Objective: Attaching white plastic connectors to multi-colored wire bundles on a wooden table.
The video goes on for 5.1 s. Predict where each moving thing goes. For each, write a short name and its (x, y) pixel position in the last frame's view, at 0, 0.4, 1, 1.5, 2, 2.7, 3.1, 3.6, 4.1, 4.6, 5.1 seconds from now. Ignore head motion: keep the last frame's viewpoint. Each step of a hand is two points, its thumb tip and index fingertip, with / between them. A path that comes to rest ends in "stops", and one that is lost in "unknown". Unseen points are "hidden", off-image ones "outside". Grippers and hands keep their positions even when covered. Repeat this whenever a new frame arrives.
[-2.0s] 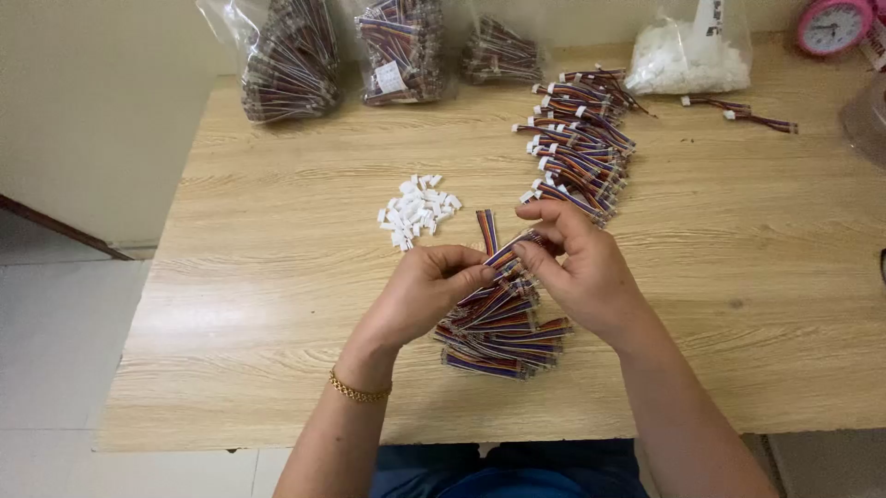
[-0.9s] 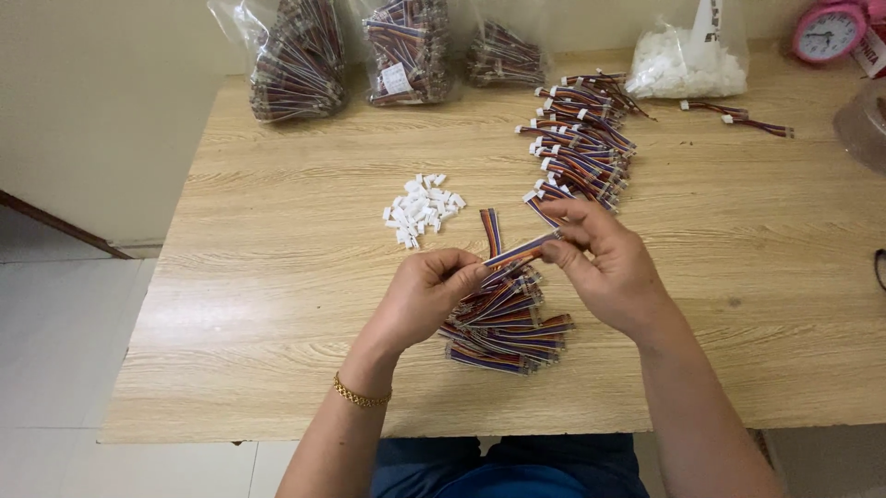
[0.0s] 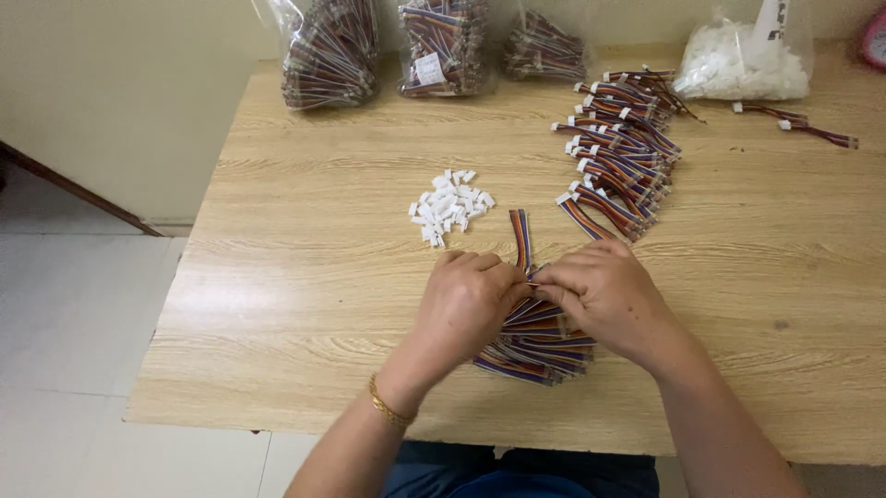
multi-colored ribbon wire: (534, 284) (558, 260) (565, 252) (525, 276) (528, 284) (533, 299) stops
small white plastic connector: hidden hidden hidden (509, 273) (507, 288) hidden hidden (501, 283) (504, 292) stops
left hand: (526, 288)/(521, 282) (495, 200)/(493, 194) (496, 197)/(497, 192) (506, 286)/(516, 269) (510, 290)/(517, 277) (513, 292)/(522, 293) (518, 292)/(523, 294) (490, 282)/(498, 269) (494, 285)/(509, 271) stops
right hand: (534, 287)/(534, 288) (558, 262)/(551, 264) (566, 258)/(557, 258) (526, 282)/(514, 285) (531, 286)/(521, 290) (533, 305)/(530, 309) (534, 300)/(528, 307) (533, 302)/(532, 311) (534, 306)/(534, 318) (532, 309)/(536, 322) (536, 301)/(544, 313)

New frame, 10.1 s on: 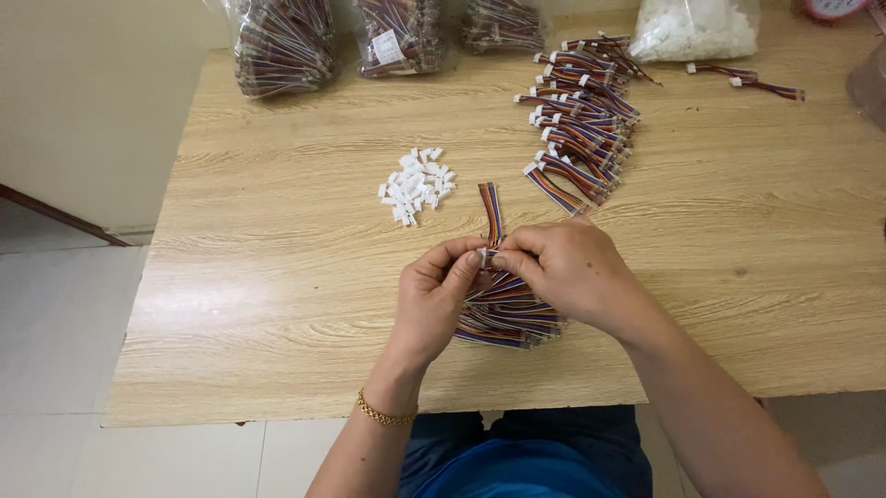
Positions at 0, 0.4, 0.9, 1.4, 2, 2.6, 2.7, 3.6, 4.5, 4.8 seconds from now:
multi-colored ribbon wire: (494, 257) (493, 252) (495, 249) (491, 250) (492, 252) (493, 253) (493, 252) (507, 230) (497, 238) (496, 239)
small white plastic connector: (483, 257) (483, 252) (485, 246) (482, 251) (482, 252) (484, 253) (482, 252) (476, 220) (475, 226) (477, 235)
left hand: (475, 254)/(483, 245) (482, 252)/(491, 242) (486, 246)/(495, 234) (475, 247)/(486, 238) (479, 252)/(488, 242) (479, 253)/(488, 242) (475, 249)/(484, 240) (454, 227)/(471, 218) (473, 239)/(474, 231) (470, 235)/(477, 223)
right hand: (502, 251)/(504, 266) (497, 252)/(506, 264) (498, 244)/(506, 259) (496, 247)/(501, 253) (500, 253)/(499, 254) (505, 249)/(504, 255) (497, 249)/(502, 255) (518, 234)/(512, 244) (496, 244)/(491, 247) (495, 244)/(495, 251)

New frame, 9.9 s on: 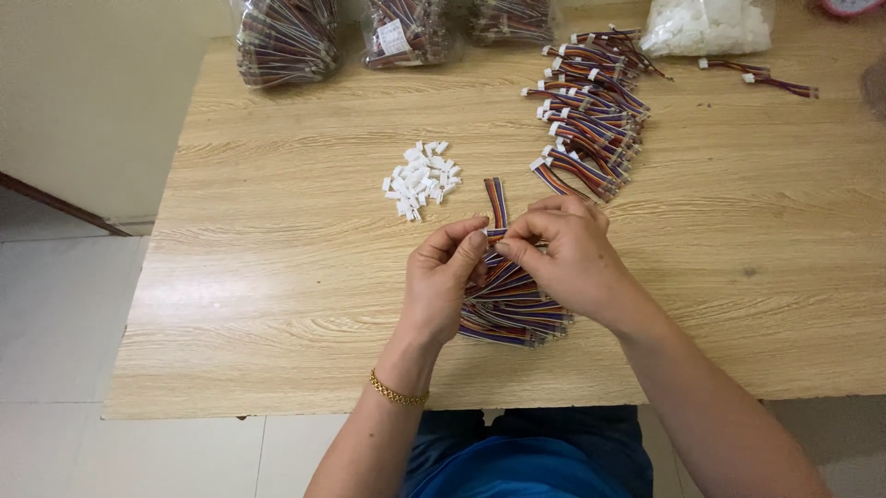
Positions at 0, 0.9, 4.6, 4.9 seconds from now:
multi-colored ribbon wire: (500, 237) (568, 155) (579, 148) (579, 148)
small white plastic connector: (485, 235) (550, 148) (590, 117) (590, 117)
multi-colored ribbon wire: (496, 203) (494, 200) (499, 228) (499, 228)
left hand: (481, 233)/(484, 223) (504, 206)/(484, 208) (408, 166)/(414, 145) (409, 159)/(420, 130)
right hand: (504, 241)/(507, 247) (572, 176)/(563, 162) unknown

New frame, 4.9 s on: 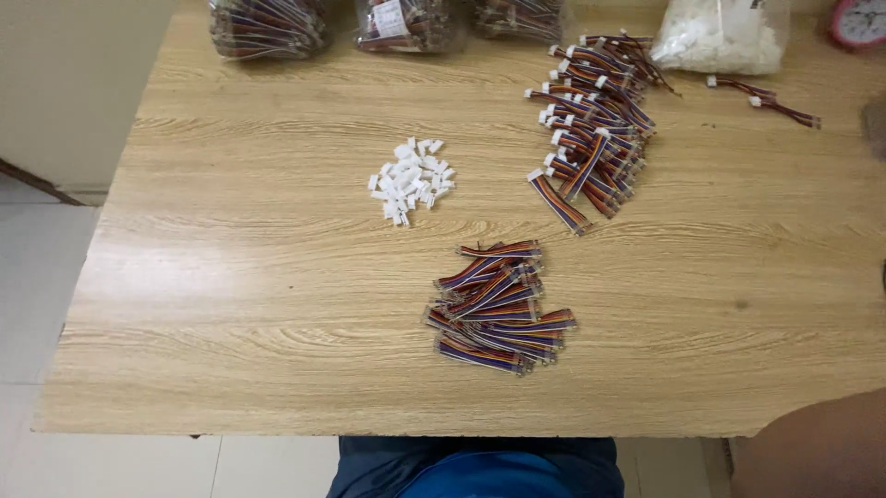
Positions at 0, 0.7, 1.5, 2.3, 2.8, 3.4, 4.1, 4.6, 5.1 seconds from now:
multi-colored ribbon wire: (501, 250) (509, 249) (520, 237) (520, 244) (515, 240) (500, 250) (516, 236) (522, 232) (524, 224)
left hand: (412, 175)/(428, 142) (480, 249)/(492, 227) (499, 254)/(505, 248) (494, 260)/(496, 268) (483, 254)/(484, 263) (483, 255)/(486, 255) (449, 195)/(447, 181) (442, 198)/(438, 196) (474, 211)/(471, 196)
right hand: (805, 244)/(759, 210) (548, 263)/(520, 248) (539, 234)/(524, 210) (544, 230)/(531, 205) (550, 224)/(541, 195) (512, 241)/(511, 245) (522, 235)/(515, 243) (528, 231)/(519, 235) (527, 223)/(517, 228)

